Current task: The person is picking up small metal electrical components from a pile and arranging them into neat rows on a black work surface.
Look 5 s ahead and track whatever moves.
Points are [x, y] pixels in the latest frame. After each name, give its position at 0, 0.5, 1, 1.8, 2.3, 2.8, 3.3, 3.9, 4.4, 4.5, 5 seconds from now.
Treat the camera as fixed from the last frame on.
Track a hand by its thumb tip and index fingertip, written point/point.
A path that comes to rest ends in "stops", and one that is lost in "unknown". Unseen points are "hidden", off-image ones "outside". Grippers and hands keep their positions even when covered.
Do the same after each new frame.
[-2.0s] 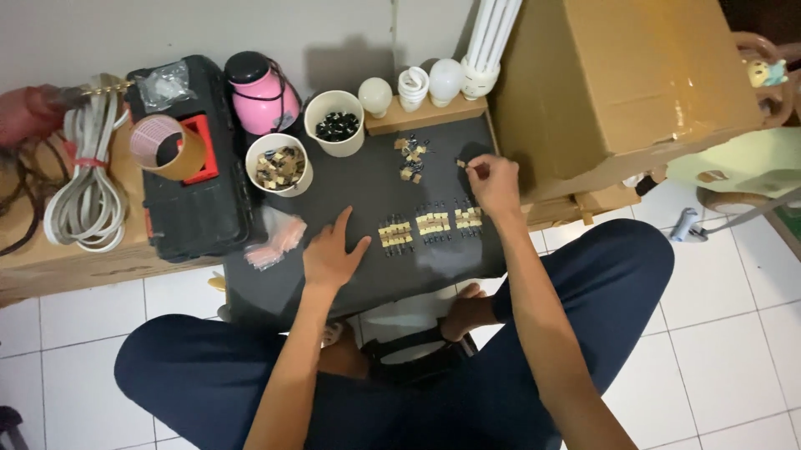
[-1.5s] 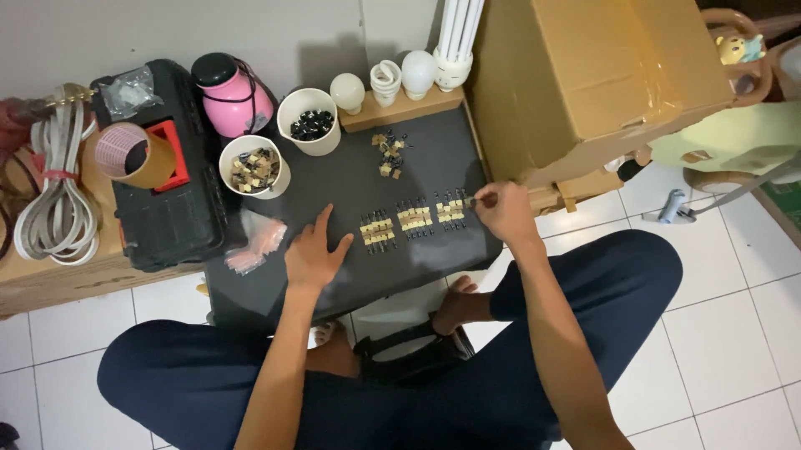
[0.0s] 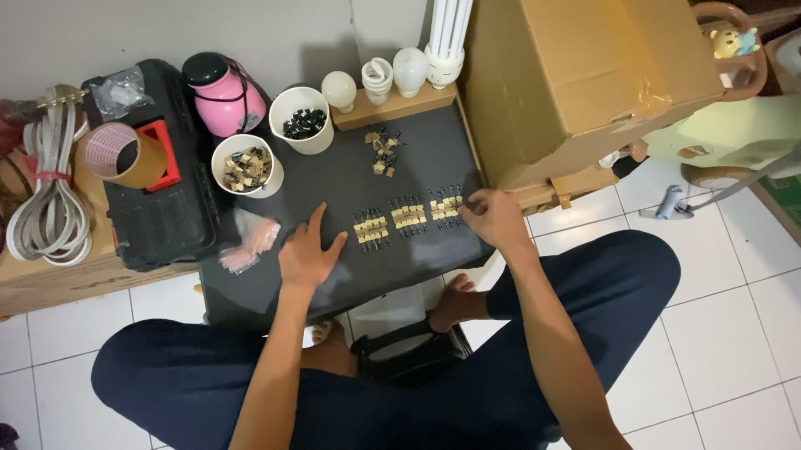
bunch of small brass components: [382, 150] [382, 150] [377, 145] [383, 142] [415, 129] [419, 118] [429, 125] stops
small brass electrical component: hidden hidden hidden hidden hidden hidden hidden [448, 146] [441, 149] [439, 149] [428, 154]
right hand: [463, 210]/[470, 202] [417, 184]/[419, 175] [376, 165]/[377, 153] [363, 143]/[362, 127] [403, 127]/[403, 113] [425, 110]/[422, 101] [437, 148]/[445, 136] [446, 150]/[447, 142] [449, 149]/[446, 142] [444, 154]/[441, 147] [430, 156]/[428, 148]

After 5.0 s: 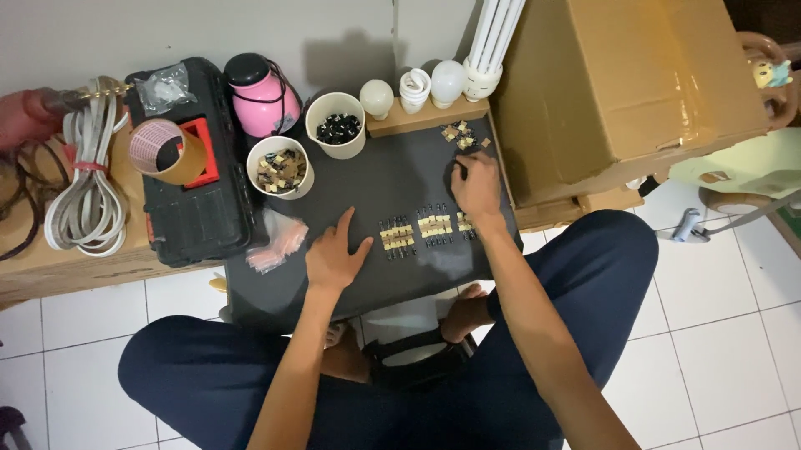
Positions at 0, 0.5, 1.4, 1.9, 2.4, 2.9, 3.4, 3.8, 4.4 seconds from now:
small brass electrical component: [457, 164] [457, 156] [407, 187] [381, 205] [377, 205] stops
right hand: [459, 166]/[458, 158] [462, 160]/[463, 155] [406, 185]/[403, 181] [380, 202]/[380, 200] [376, 201]/[376, 199] [376, 200]/[372, 199] [376, 197]/[371, 197] [374, 198]/[372, 197] [467, 153]/[468, 143]

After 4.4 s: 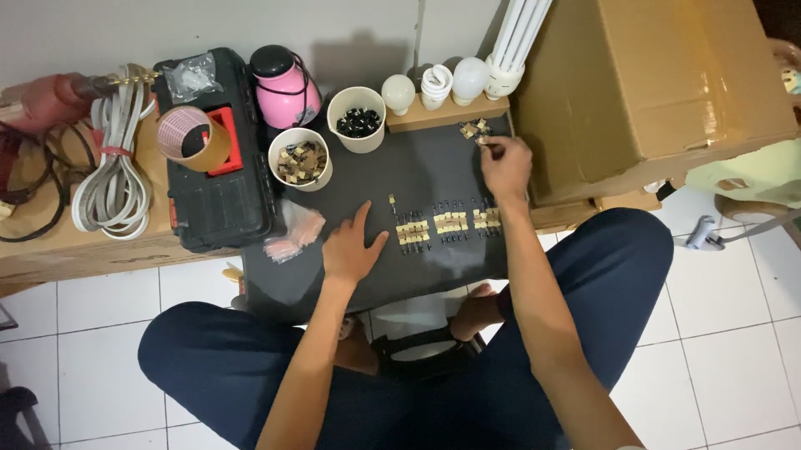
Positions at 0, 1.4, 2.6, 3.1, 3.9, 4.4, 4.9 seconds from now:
small brass electrical component: [482, 141] [496, 154] [421, 181] [392, 185] stops
left hand: [385, 234]/[366, 205] [385, 233]/[367, 204] [378, 229]/[390, 202] [379, 229]/[389, 204] [374, 226]/[386, 199] [381, 227]/[380, 190] [392, 256]/[378, 196]
right hand: [485, 151]/[487, 142] [506, 160]/[507, 156] [422, 179]/[417, 168] [392, 180]/[390, 169] [388, 179]/[387, 168] [460, 163]/[464, 150] [476, 164]/[484, 150]

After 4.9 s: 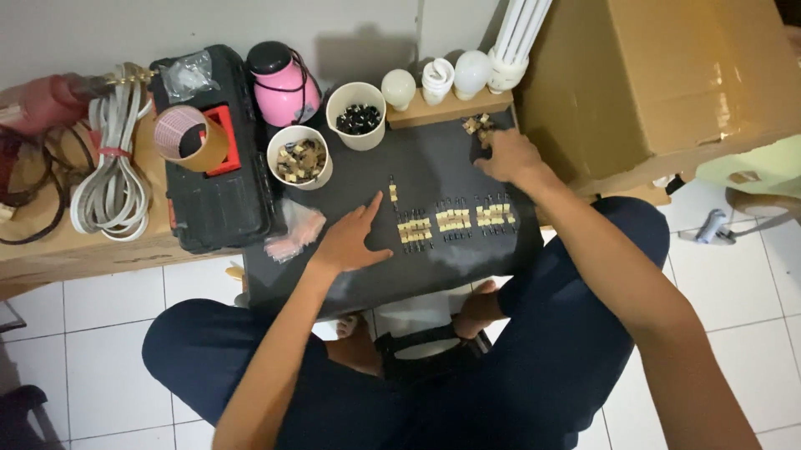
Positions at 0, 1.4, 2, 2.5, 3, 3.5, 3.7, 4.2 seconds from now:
small brass electrical component: hidden hidden hidden hidden [491, 133] [487, 138] [484, 143] [444, 171]
right hand: [479, 159]/[487, 144] [489, 149]/[499, 125] [491, 150]/[500, 128] [498, 140]/[498, 123] [497, 138]/[493, 130] [492, 144]/[488, 138] [486, 147]/[486, 142] [460, 165]/[449, 165]

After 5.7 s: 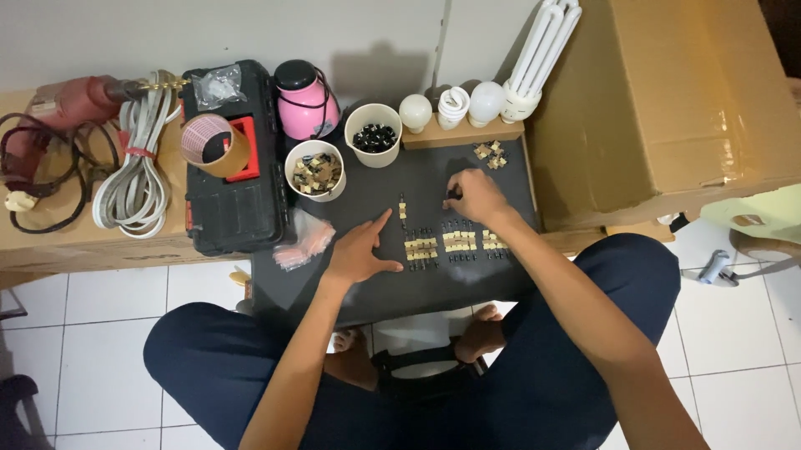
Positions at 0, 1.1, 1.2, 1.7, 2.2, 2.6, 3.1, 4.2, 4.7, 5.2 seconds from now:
small brass electrical component: [446, 202] [408, 205] stops
small brass electrical component: hidden hidden hidden hidden hidden hidden [492, 158] [431, 204] [419, 211] [412, 214]
right hand: [448, 205]/[449, 192] [412, 202]/[409, 189] [412, 204]/[409, 190] [417, 199]/[412, 183] [507, 165]/[506, 157] [503, 161]/[502, 154] [498, 159]/[498, 154] [437, 201]/[429, 199] [422, 209]/[418, 208] [417, 213]/[414, 212]

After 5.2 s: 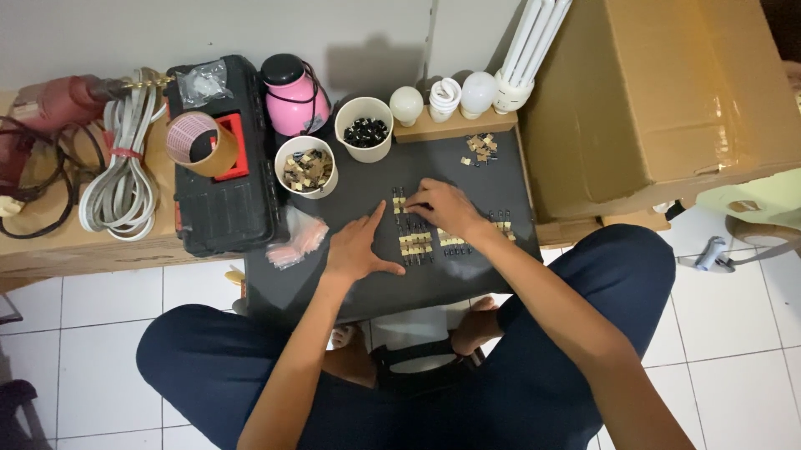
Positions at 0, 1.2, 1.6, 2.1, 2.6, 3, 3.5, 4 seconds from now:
small brass electrical component: [466, 161] [466, 161] [466, 161] [465, 160] [438, 190] [428, 199] stops
right hand: [410, 207]/[407, 206] [408, 203]/[409, 202] [415, 191]/[414, 191] [477, 168]/[471, 161] [450, 184]/[440, 184] [434, 197]/[426, 191] stops

